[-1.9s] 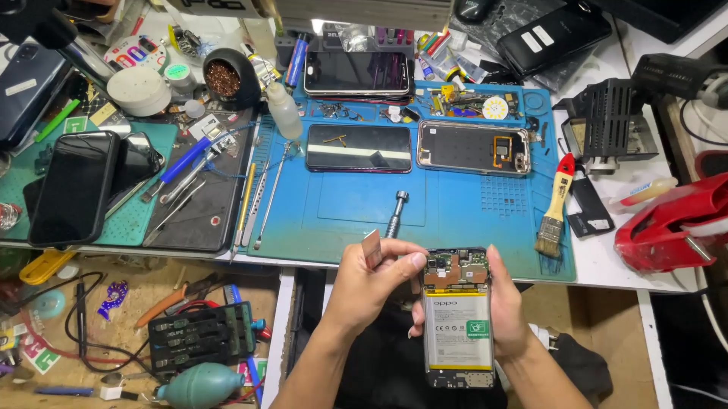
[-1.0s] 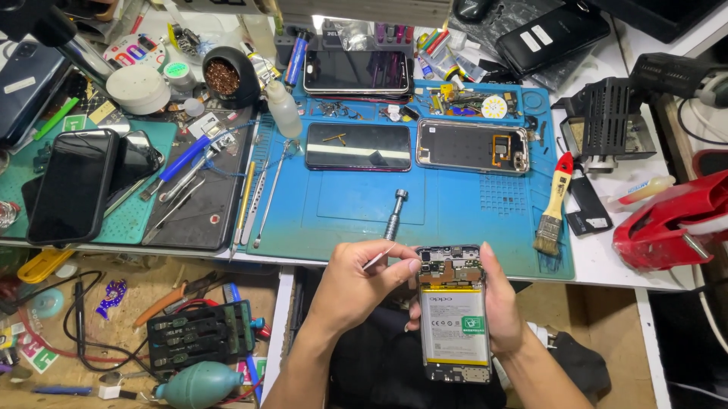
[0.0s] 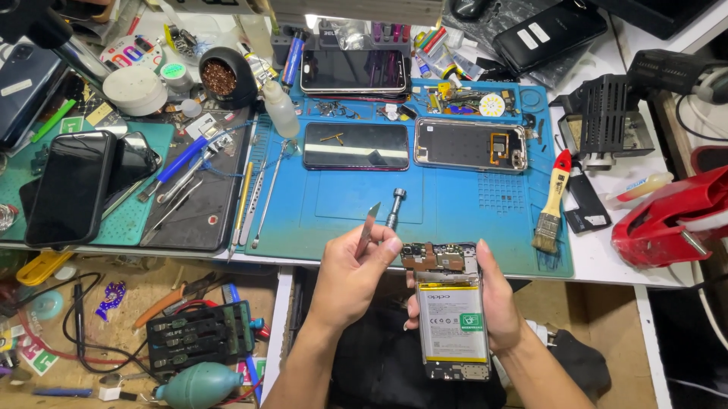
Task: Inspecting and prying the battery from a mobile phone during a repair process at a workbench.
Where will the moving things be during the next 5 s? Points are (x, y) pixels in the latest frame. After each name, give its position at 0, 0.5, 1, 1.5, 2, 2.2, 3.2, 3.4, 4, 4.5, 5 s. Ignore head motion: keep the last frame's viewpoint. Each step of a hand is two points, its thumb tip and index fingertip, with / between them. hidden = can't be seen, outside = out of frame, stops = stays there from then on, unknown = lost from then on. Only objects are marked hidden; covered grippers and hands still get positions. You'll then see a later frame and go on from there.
opened phone with exposed battery: (452, 314) (463, 320) (463, 313) (459, 311) (458, 309) (458, 310) (472, 315) (469, 316) (467, 322) stops
phone motherboard with copper foil: (433, 258) (365, 205) (436, 128) (441, 121) stops
flat metal pry tool with red label: (366, 233) (291, 212) (379, 95) (396, 80) (396, 82) (395, 84) (319, 219) (310, 224) stops
left hand: (396, 241)/(397, 251) (329, 208)/(334, 217) (409, 118)/(411, 126) (418, 104)/(418, 114) (418, 104)/(421, 114) (414, 104)/(421, 111) (330, 229)/(327, 202) (416, 286)/(425, 271) (437, 290)/(443, 297) (431, 289)/(435, 291) (437, 293)/(441, 293)
right hand: (480, 241)/(408, 266) (493, 248)/(410, 262) (495, 246)/(415, 252) (493, 245)/(413, 250) (492, 243)/(412, 246) (493, 243)/(412, 248) (523, 251)/(431, 240) (523, 261)/(431, 243) (514, 282)/(422, 259) (509, 282)/(422, 261) (505, 272)/(422, 259)

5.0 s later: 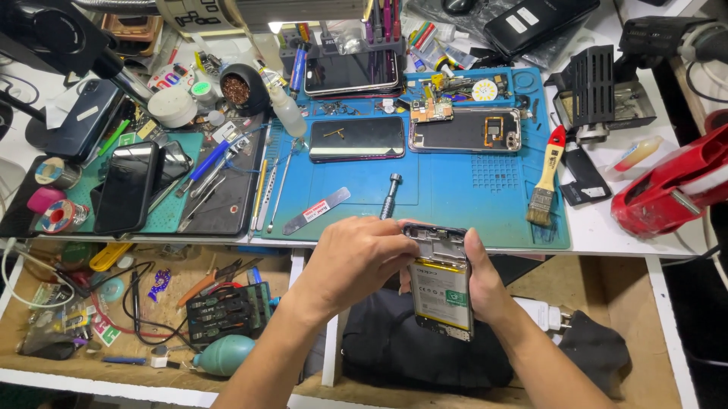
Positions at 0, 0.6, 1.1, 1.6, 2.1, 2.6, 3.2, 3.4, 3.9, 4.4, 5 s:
opened phone with exposed battery: (439, 281) (441, 281) (446, 281) (445, 280) (466, 282) (474, 281) (479, 281) (474, 280) (457, 265) (463, 257) (465, 257)
left hand: (414, 255)/(416, 254) (417, 247)/(417, 248) (412, 249)/(418, 246) (414, 255)/(416, 252) (430, 252)/(430, 250) (416, 247)/(431, 216) (432, 266)/(441, 257) (430, 264)/(435, 258) (426, 264)/(414, 243) (435, 249)/(430, 232) (435, 243)/(440, 241)
right hand: (475, 234)/(403, 228) (477, 234)/(404, 233) (487, 225)/(405, 231) (490, 218)/(408, 229) (501, 204)/(431, 230) (499, 203)/(434, 232) (501, 213)/(441, 222) (504, 209)/(440, 221) (520, 211)/(439, 197) (530, 221)/(460, 189) (529, 217)/(462, 183)

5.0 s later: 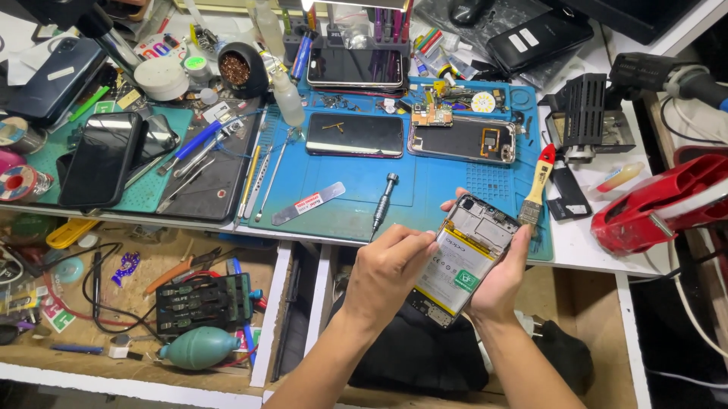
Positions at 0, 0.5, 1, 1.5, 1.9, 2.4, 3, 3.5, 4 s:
opened phone with exposed battery: (461, 261) (473, 276) (486, 281) (463, 244) (457, 232) (452, 234) stops
left hand: (432, 245)/(437, 244) (432, 249)/(450, 233) (448, 265)/(467, 246) (417, 253)/(424, 234) (415, 239)/(407, 218) (424, 222)/(425, 221) (418, 221)/(422, 222) (422, 223)/(423, 224) (422, 226)/(427, 220)
right hand: (526, 227)/(462, 189) (511, 214)/(451, 201) (509, 215)/(463, 210) (538, 217)/(454, 184) (443, 240)/(432, 197) (435, 243)/(431, 198) (430, 243)/(424, 203) (430, 242)/(423, 202) (440, 239)/(430, 199)

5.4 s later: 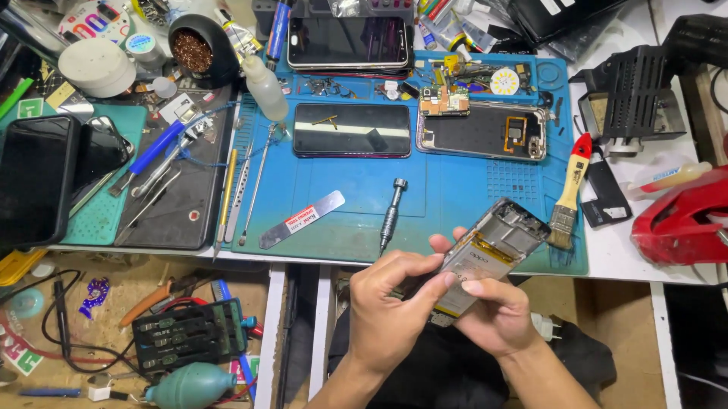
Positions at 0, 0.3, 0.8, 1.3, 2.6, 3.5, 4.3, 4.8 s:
opened phone with exposed battery: (478, 261) (473, 266) (468, 270) (472, 274) (481, 276) (485, 266) stops
left hand: (449, 274)/(441, 261) (435, 265)/(426, 266) (434, 264)/(428, 268) (434, 267)/(431, 275) (440, 252)/(438, 265) (447, 245)/(450, 256) (472, 264)/(474, 253) (459, 242)/(457, 248)
right hand: (471, 287)/(458, 234) (453, 290)/(443, 236) (449, 286)/(434, 231) (444, 286)/(440, 240) (450, 277)/(438, 264) (459, 279)/(453, 258) (466, 281)/(456, 260) (460, 278)/(455, 251)

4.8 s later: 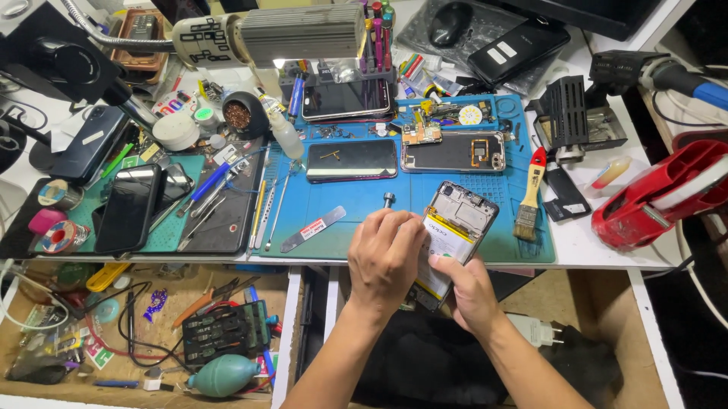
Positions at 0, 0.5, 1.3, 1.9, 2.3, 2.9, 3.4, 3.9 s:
left hand: (422, 225)/(419, 227) (410, 225)/(410, 234) (418, 230)/(417, 227) (415, 228)/(415, 241) (408, 232)/(409, 244) (417, 236)/(414, 231) (416, 232)/(413, 235) (424, 243)/(414, 233)
right hand: (427, 254)/(425, 236) (428, 254)/(421, 240) (422, 250)/(410, 242) (428, 266)/(416, 265) (423, 260)/(417, 251) (423, 255)/(418, 253) (425, 255)/(421, 245) (427, 255)/(419, 238)

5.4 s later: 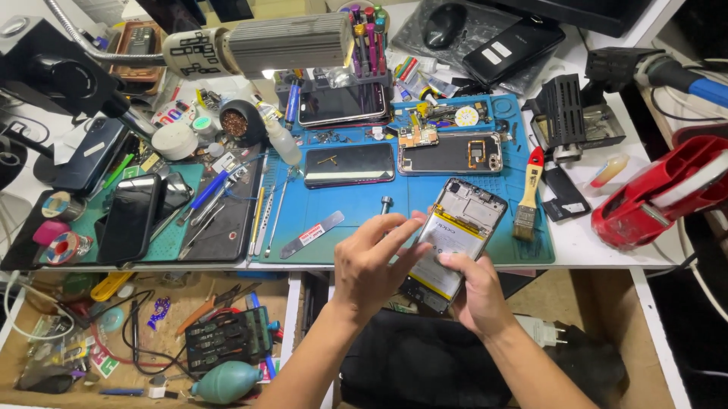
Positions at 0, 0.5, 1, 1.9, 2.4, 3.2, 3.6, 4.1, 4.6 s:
opened phone with exposed battery: (454, 245) (454, 247) (453, 248) (451, 258) (448, 260) (449, 263) (447, 262) (453, 254) (452, 254)
left hand: (425, 242)/(421, 221) (428, 228)/(427, 229) (422, 221)/(423, 231) (408, 215)/(406, 214) (416, 244)/(417, 236) (421, 224)/(417, 230) (422, 227)/(412, 246) (412, 262)/(404, 249) (422, 243)/(423, 240)
right hand: (437, 254)/(435, 233) (428, 251)/(427, 232) (433, 252)/(433, 239) (453, 268)/(424, 225) (452, 275)/(428, 231) (452, 278)/(426, 241) (452, 278)/(431, 243) (452, 269)/(425, 222) (436, 263)/(425, 229)

